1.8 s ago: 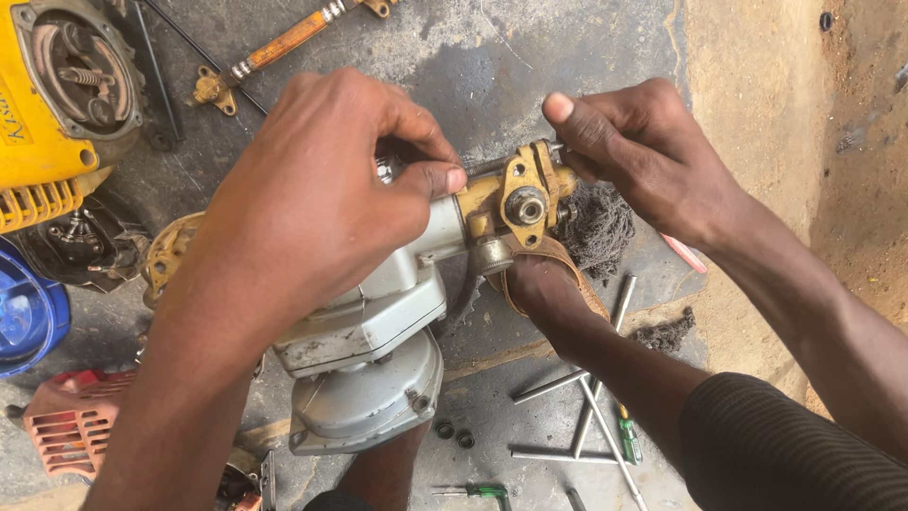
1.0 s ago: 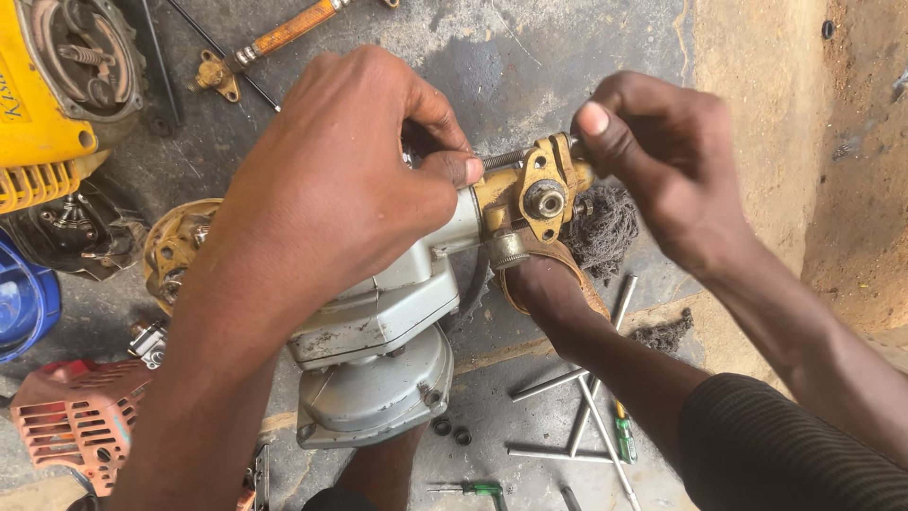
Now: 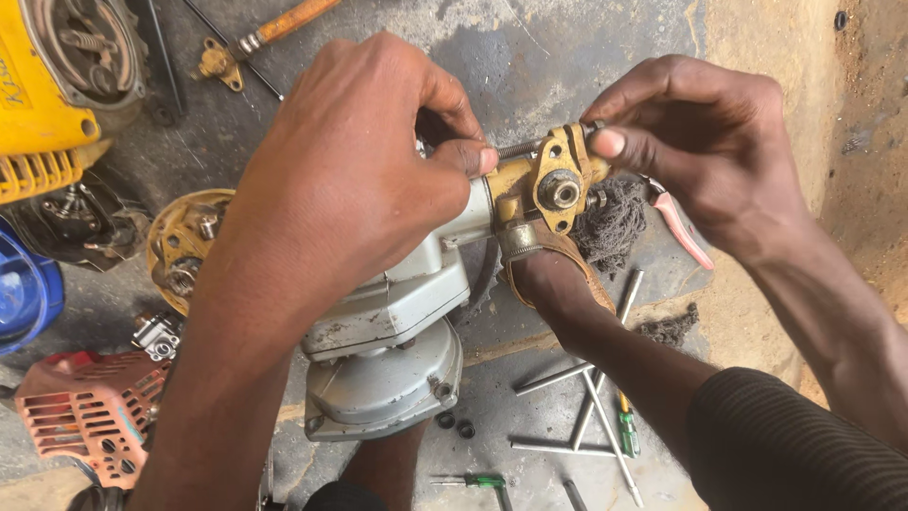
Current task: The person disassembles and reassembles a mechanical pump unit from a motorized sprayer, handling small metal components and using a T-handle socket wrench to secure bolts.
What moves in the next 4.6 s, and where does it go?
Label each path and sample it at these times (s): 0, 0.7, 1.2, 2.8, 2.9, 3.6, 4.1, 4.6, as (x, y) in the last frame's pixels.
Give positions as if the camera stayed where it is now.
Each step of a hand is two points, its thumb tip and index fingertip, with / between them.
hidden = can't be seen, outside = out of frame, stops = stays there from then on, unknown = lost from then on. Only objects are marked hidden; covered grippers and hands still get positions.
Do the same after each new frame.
right hand: (612, 145)/(612, 134) (614, 143)/(615, 125) (613, 149)/(612, 138) (616, 124)/(634, 140) (597, 117)/(617, 137) (598, 120)/(599, 145) (598, 144)/(602, 129) (577, 104)/(589, 130)

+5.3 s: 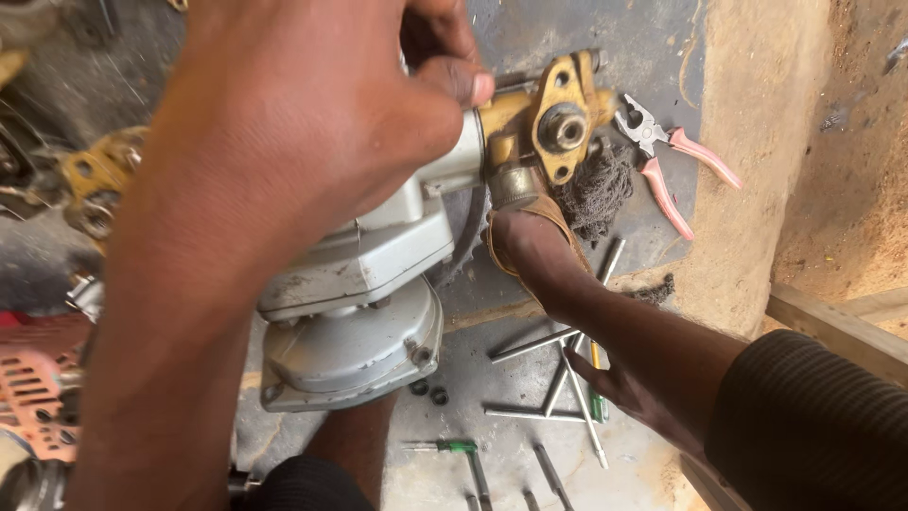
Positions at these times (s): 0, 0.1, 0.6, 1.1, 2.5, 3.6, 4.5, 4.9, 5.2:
silver and brass pump unit: (369, 227) (371, 226) (371, 226) (343, 184) stops
long T-handle socket wrench: (580, 397) (580, 397) (766, 310) (826, 150) (894, 129) (870, 94) (873, 109) (872, 111) (862, 92)
left hand: (487, 79)/(465, 55) (464, 81)/(458, 63) (475, 96)/(456, 69) (693, 108)/(748, 41) (745, 161)/(733, 164) (745, 130)/(734, 159) (741, 141)/(719, 174) (735, 138)/(722, 168) (735, 125)/(722, 157)
right hand: (505, 247)/(501, 246) (506, 241)/(503, 248) (506, 251)/(496, 247) (497, 253)/(492, 251) (528, 254)/(527, 250) (516, 246)/(513, 237) (510, 243)/(501, 232) (510, 238)/(508, 229) (508, 235)/(511, 229)

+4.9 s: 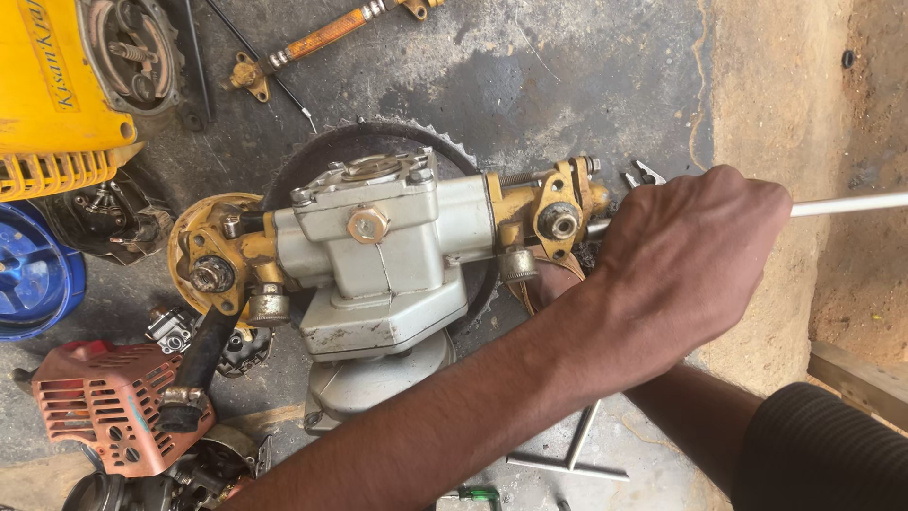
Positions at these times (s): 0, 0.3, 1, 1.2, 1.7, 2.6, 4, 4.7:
long T-handle socket wrench: (830, 206) (824, 188) (825, 217) (827, 214) (835, 215) (845, 230) (847, 235) (839, 223)
left hand: (737, 210)/(727, 237) (736, 199)/(726, 226) (737, 224)/(735, 243) (734, 212)/(721, 242) (724, 223)/(702, 256) (740, 226)/(730, 245) (755, 229)/(756, 231) (731, 219)/(734, 241)
right hand: (532, 290)/(532, 281) (531, 287)/(534, 281) (526, 280)/(540, 278) (523, 278)/(541, 279) (520, 274)/(555, 280) (536, 283)/(540, 282) (542, 291)/(544, 287) (533, 294)/(535, 289)

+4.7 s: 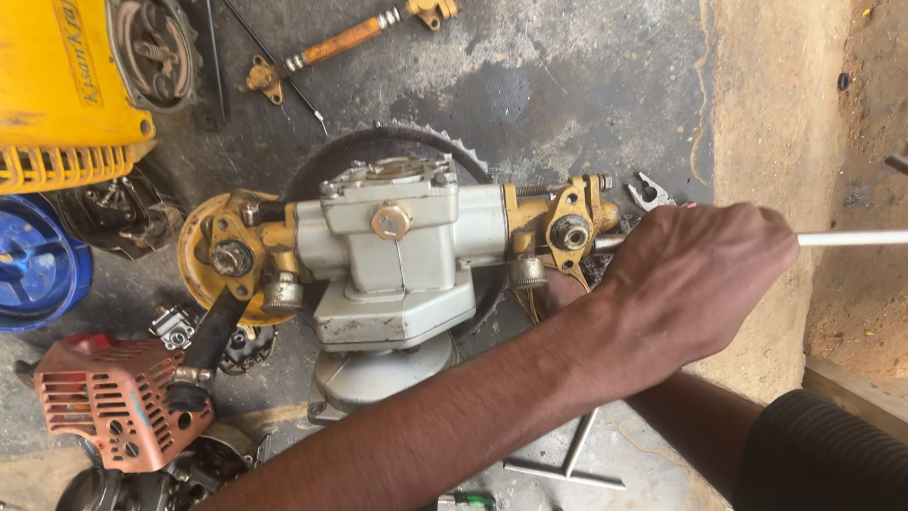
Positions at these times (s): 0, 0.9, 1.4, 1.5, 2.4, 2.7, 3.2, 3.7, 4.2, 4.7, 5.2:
long T-handle socket wrench: (837, 238) (840, 243) (839, 233) (840, 235) (885, 207) (902, 184) (863, 179) (850, 172) (859, 181) (852, 192) (869, 193)
left hand: (733, 231)/(736, 253) (752, 233)/(741, 252) (747, 228)/(737, 248) (747, 230)/(738, 250) (771, 210)/(776, 203) (763, 190)/(766, 187) (725, 194)/(754, 166) (741, 170)/(725, 193) (760, 189)/(784, 156) (749, 194)/(751, 180) (786, 196)/(783, 190)
right hand: (534, 302)/(536, 297) (534, 305)/(534, 298) (533, 308)/(533, 302) (534, 309)/(534, 303) (542, 313)/(540, 305) (543, 311)/(541, 303) (540, 315)/(538, 305) (537, 320)/(535, 309) (538, 325)/(535, 314) stops

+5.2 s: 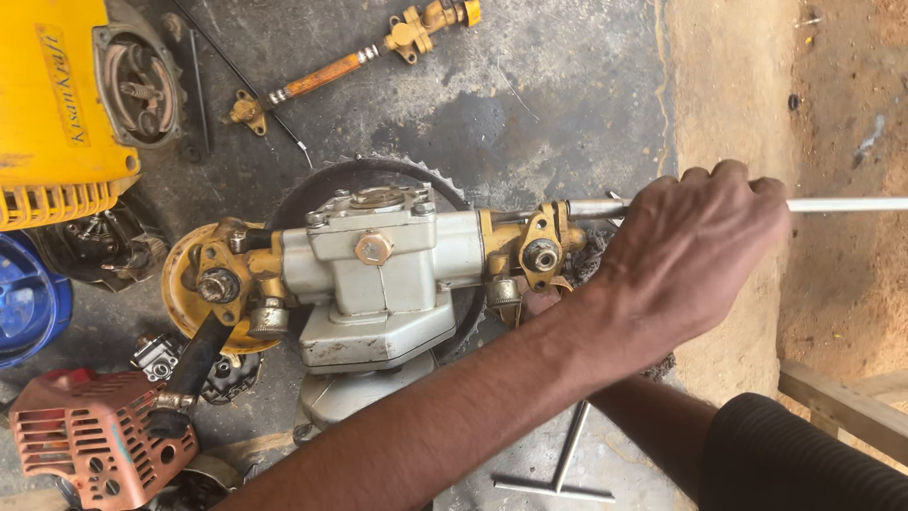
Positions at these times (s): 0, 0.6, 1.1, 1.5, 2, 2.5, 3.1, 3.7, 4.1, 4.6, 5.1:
long T-handle socket wrench: (816, 206) (823, 220) (809, 211) (806, 210) (797, 221) (791, 190) (791, 216) (780, 198) (764, 209) (766, 178) (743, 183)
left hand: (741, 211)/(738, 205) (788, 214)/(782, 210) (758, 206)/(745, 220) (745, 208)/(740, 216) (741, 214)/(733, 222) (727, 193)/(727, 200) (727, 221)/(710, 230) (713, 212)/(690, 212) (719, 211)/(680, 229) (717, 186)/(673, 200) (704, 209)/(664, 213)
right hand: (520, 345)/(516, 332) (517, 350)/(511, 337) (515, 350)/(509, 337) (499, 348)/(494, 329) (498, 350)/(490, 340) (513, 361)/(514, 358) (554, 308)/(562, 309) outside outside/(884, 226) (881, 182)/outside (904, 160)/(866, 161)

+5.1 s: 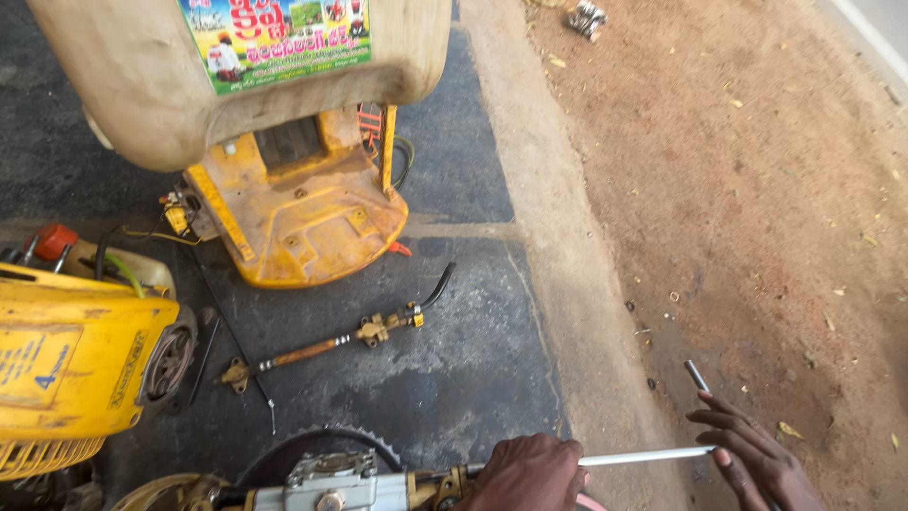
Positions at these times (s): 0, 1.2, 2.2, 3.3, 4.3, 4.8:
silver and brass pump unit: (335, 491) outside outside outside outside outside
long T-handle socket wrench: (617, 458) (672, 456) (645, 453) (639, 457) (622, 452) (616, 440)
left hand: (587, 483)/(562, 484) outside/(431, 465) outside/(451, 473) outside/(445, 473) outside/(444, 470) outside/(442, 461)
right hand: (716, 446)/(701, 444) (772, 451)/(758, 412) outside outside outside outside

